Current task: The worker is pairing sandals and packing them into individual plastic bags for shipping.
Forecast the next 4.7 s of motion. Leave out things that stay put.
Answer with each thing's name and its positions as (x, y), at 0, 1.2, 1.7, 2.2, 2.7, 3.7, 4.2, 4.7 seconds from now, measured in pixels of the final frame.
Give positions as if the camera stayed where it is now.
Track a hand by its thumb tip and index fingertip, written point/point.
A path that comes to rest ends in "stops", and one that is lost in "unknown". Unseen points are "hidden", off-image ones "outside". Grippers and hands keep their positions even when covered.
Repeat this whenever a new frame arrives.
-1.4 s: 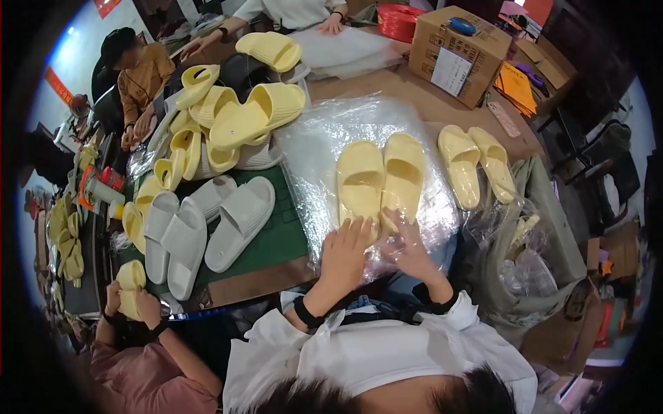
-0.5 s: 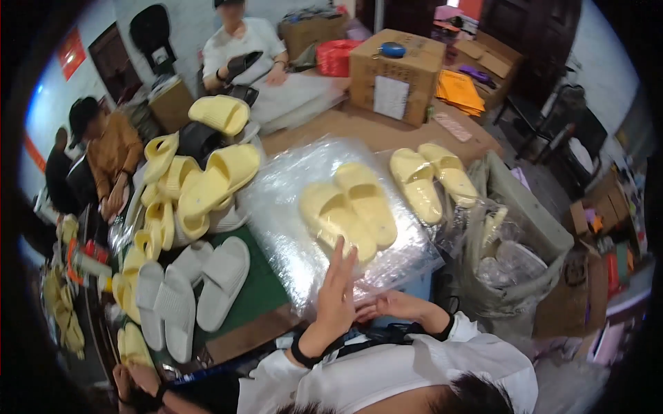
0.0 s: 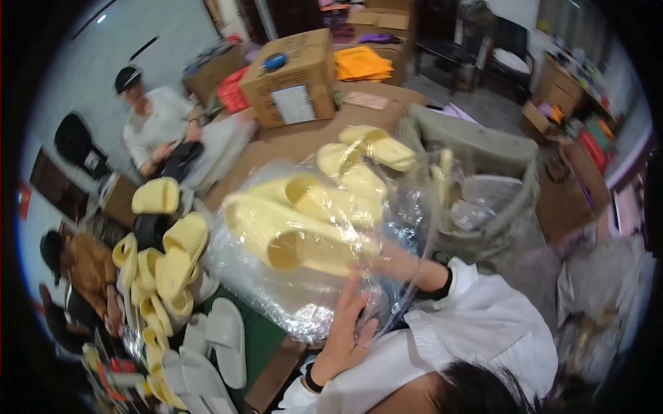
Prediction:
pair of yellow sandals: (302, 223) (464, 192) (462, 195) (462, 212) (451, 227) hidden hidden hidden
clear plastic bag: (321, 233) (468, 193) (466, 197) (468, 207) (452, 227) hidden hidden hidden
left hand: (371, 318)/(367, 289) (456, 254)/(458, 251) (453, 257)/(463, 251) (453, 259)/(464, 251) (448, 259)/(449, 257) (475, 244)/(486, 237) (464, 248)/(475, 236) (474, 246)/(481, 238)
right hand: (362, 265)/(346, 254) (502, 203)/(504, 204) (479, 191)/(476, 174) (459, 239)/(461, 230) (395, 177)/(400, 154) unknown

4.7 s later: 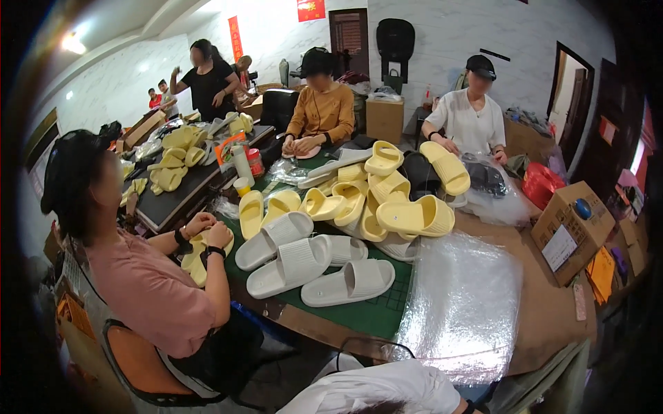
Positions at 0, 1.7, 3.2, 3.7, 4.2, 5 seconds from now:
left hand: outside outside (403, 350)/(418, 332) (403, 351)/(419, 332) (403, 339)/(414, 320) (319, 292)/(305, 272)
right hand: (547, 331)/(572, 316) (479, 400)/(482, 393) (420, 347)/(428, 332) stops

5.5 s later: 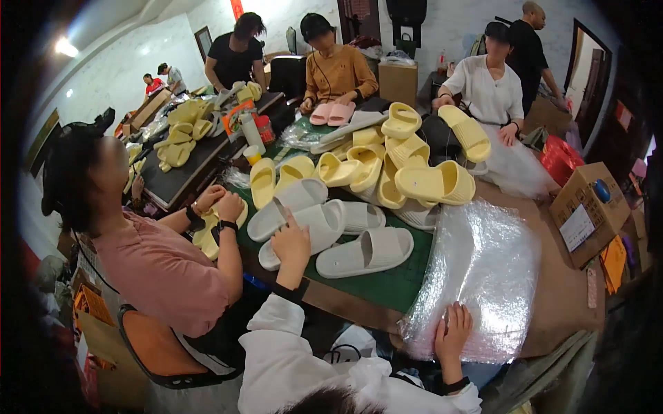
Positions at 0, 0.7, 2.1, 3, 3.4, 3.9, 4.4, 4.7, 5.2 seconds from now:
pair of grey sandals: (296, 221) (371, 230) (472, 280) (476, 275) (504, 267) (495, 317) (490, 341) (485, 346) (484, 353)
left hand: (309, 228)/(288, 210) (391, 240)/(375, 215) (432, 349)/(447, 338) (443, 348)/(455, 332) (442, 353)/(452, 340) (448, 341)/(453, 331) (445, 326)/(449, 321) (444, 325)/(451, 319) (453, 314)/(457, 309)
right hand: (444, 321)/(451, 307) (441, 320)/(449, 307) (458, 346)/(460, 329) (467, 283)/(481, 266) (499, 291)/(515, 279) (500, 343)/(512, 322) (504, 362)/(504, 340) (498, 366)/(495, 352) (497, 379)/(494, 364)

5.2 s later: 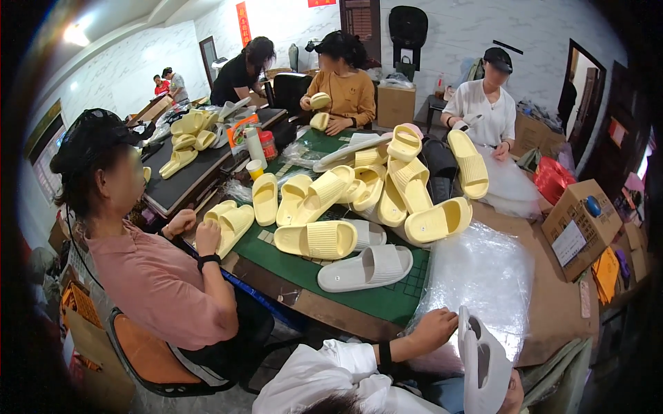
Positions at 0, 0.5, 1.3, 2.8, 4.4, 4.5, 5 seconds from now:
pair of grey sandals: (484, 362) (470, 371) (492, 345) (504, 324) (559, 353) (557, 353) (519, 341)
clear plastic bag: (474, 296) (475, 293) (479, 288) (491, 300) (474, 297) stops
left hand: (452, 327)/(456, 322) (460, 323)/(465, 313) (463, 335)/(479, 320) (419, 288)/(424, 275) (444, 362)/(460, 342) (444, 360)/(459, 341) (446, 348)/(457, 335)
right hand: (496, 386)/(493, 373) (487, 392)/(483, 382) (488, 362)/(492, 357) (542, 351)/(536, 345) (530, 360)/(530, 347) (530, 361)/(529, 347) (519, 362)/(515, 348)

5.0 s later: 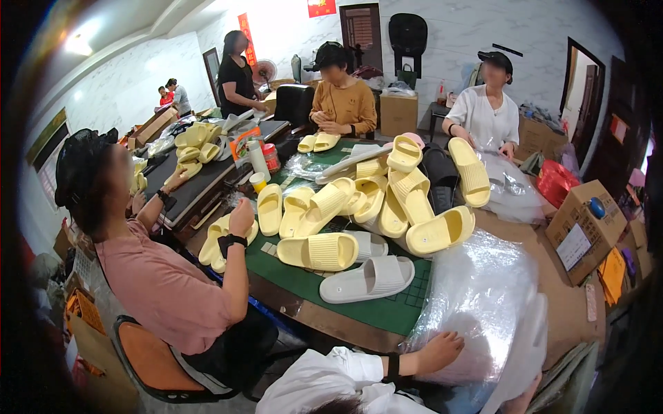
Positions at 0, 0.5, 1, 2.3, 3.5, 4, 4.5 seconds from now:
pair of grey sandals: (523, 350) (476, 378) (472, 372) (485, 367) (495, 360) (485, 365) (488, 364)
clear plastic bag: (477, 304) (482, 300) (480, 300) (483, 299) (489, 293) (487, 297) (481, 298)
left hand: (450, 357)/(461, 344) (459, 334)/(468, 320) (466, 322)/(472, 304) (459, 333)/(478, 315) (470, 328)/(477, 305) (469, 322)/(476, 302) (469, 341)/(486, 321)
right hand: (523, 372)/(519, 357) (500, 387)/(494, 377) (490, 387)/(488, 378) (500, 382)/(496, 379) (501, 377)/(502, 373) (485, 385)/(488, 382) (494, 381)/(493, 385)

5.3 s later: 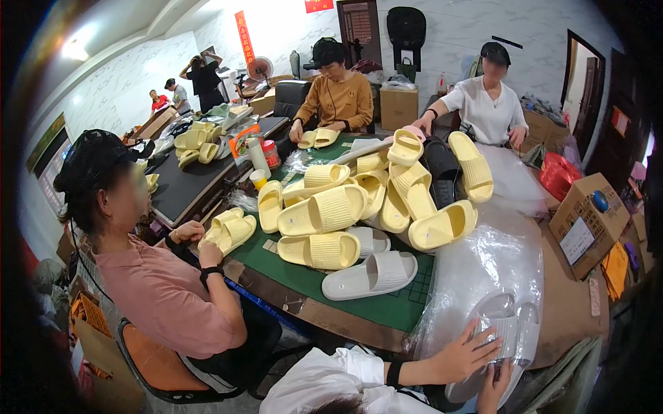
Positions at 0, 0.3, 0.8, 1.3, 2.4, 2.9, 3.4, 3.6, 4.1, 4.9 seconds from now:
pair of grey sandals: (499, 339) (511, 332) (516, 323) (514, 324) (520, 327) (529, 326) (499, 314) (500, 313) (498, 313) (499, 307)
clear plastic bag: (483, 302) (492, 291) (496, 286) (513, 285) (516, 301) (501, 310) (485, 302) stops
left hand: (479, 363)/(497, 345) (480, 369)/(500, 352) (477, 346)/(495, 330) (467, 332)/(477, 309) (465, 352)/(456, 355) (457, 382)/(453, 378) (463, 367)/(455, 370) (462, 369)/(456, 370) (463, 369)/(457, 372) (458, 374)/(454, 374)
right hand: (490, 368)/(498, 358) (495, 361)/(509, 351) (495, 359)/(511, 349) (499, 358)/(514, 348) (519, 341)/(532, 339) (525, 330)/(542, 329) (471, 352)/(489, 328) (468, 346)/(484, 328) (487, 361)/(510, 339) (481, 363)/(504, 339)

